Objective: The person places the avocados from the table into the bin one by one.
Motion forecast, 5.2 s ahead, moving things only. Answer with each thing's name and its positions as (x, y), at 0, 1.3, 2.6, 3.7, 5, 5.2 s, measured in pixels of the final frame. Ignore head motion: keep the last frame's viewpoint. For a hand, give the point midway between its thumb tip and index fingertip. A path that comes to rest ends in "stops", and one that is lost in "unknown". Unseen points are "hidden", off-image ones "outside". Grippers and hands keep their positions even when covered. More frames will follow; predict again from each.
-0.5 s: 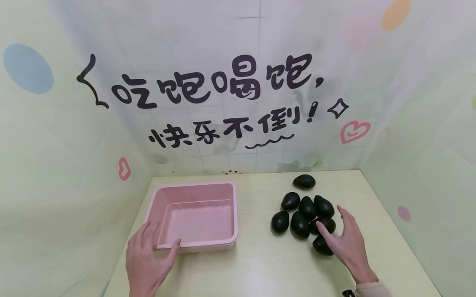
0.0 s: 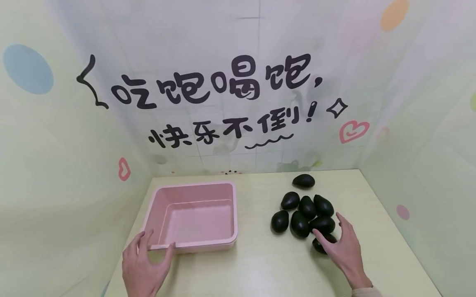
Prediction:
dark green avocado: (324, 244) (323, 244) (325, 242) (326, 236) (322, 228) (320, 227)
left hand: (157, 238) (161, 245) stops
right hand: (319, 220) (313, 238) (315, 237) (315, 231) (311, 223) (310, 223)

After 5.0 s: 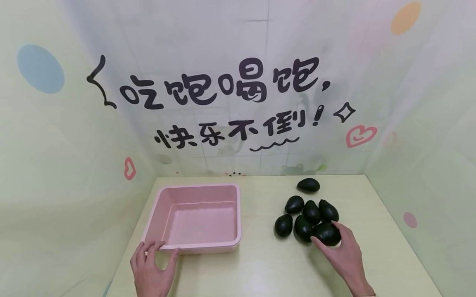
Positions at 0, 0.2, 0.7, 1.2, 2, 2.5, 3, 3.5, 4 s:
dark green avocado: (326, 234) (325, 233) (324, 230) (321, 229) (313, 224) (306, 223) (299, 222) (292, 222) (286, 222)
right hand: (315, 229) (314, 228) (312, 226) (309, 224) (301, 221) (294, 219) (286, 218) (280, 219) (274, 219)

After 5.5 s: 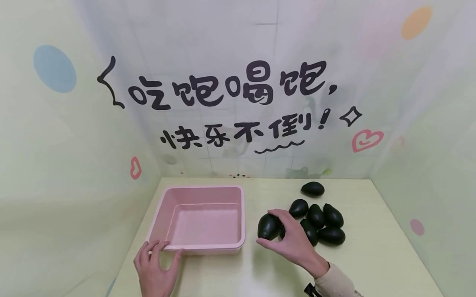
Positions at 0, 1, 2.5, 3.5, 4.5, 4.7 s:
dark green avocado: (269, 227) (259, 223) (242, 224) (230, 222) (225, 223) (225, 223)
right hand: (256, 225) (245, 219) (228, 218) (219, 216) (213, 216) (213, 215)

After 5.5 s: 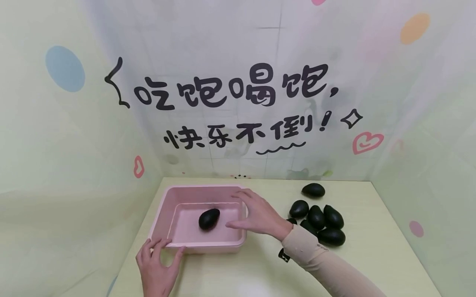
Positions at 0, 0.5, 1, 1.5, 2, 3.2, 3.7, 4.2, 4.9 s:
right hand: (222, 209) (228, 208) (231, 207) (236, 206) (241, 207) (251, 210) (254, 211) (255, 213) (262, 214)

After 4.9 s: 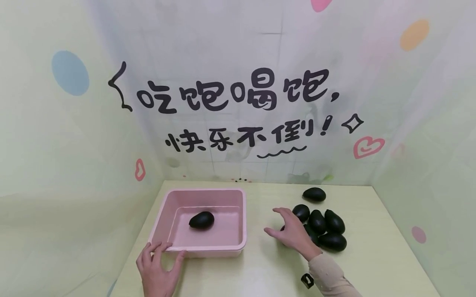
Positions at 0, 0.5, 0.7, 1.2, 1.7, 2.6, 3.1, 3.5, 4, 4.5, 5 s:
dark green avocado: (288, 232) (288, 232) (288, 232) (288, 232) (287, 233) (288, 234) (288, 232) (288, 229) (289, 226) (290, 223) (289, 221)
right hand: (262, 219) (266, 222) (269, 223) (273, 226) (276, 228) (277, 232) (277, 230) (277, 227) (278, 222) (278, 219) (278, 218)

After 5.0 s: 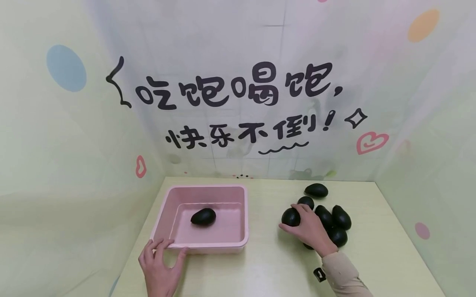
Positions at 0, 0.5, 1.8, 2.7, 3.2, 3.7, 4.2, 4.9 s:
dark green avocado: (291, 218) (290, 217) (287, 212) (282, 209) (282, 209) (281, 207) (279, 205) (278, 204)
right hand: (279, 214) (278, 212) (274, 209) (269, 206) (269, 206) (268, 205) (267, 203) (265, 202)

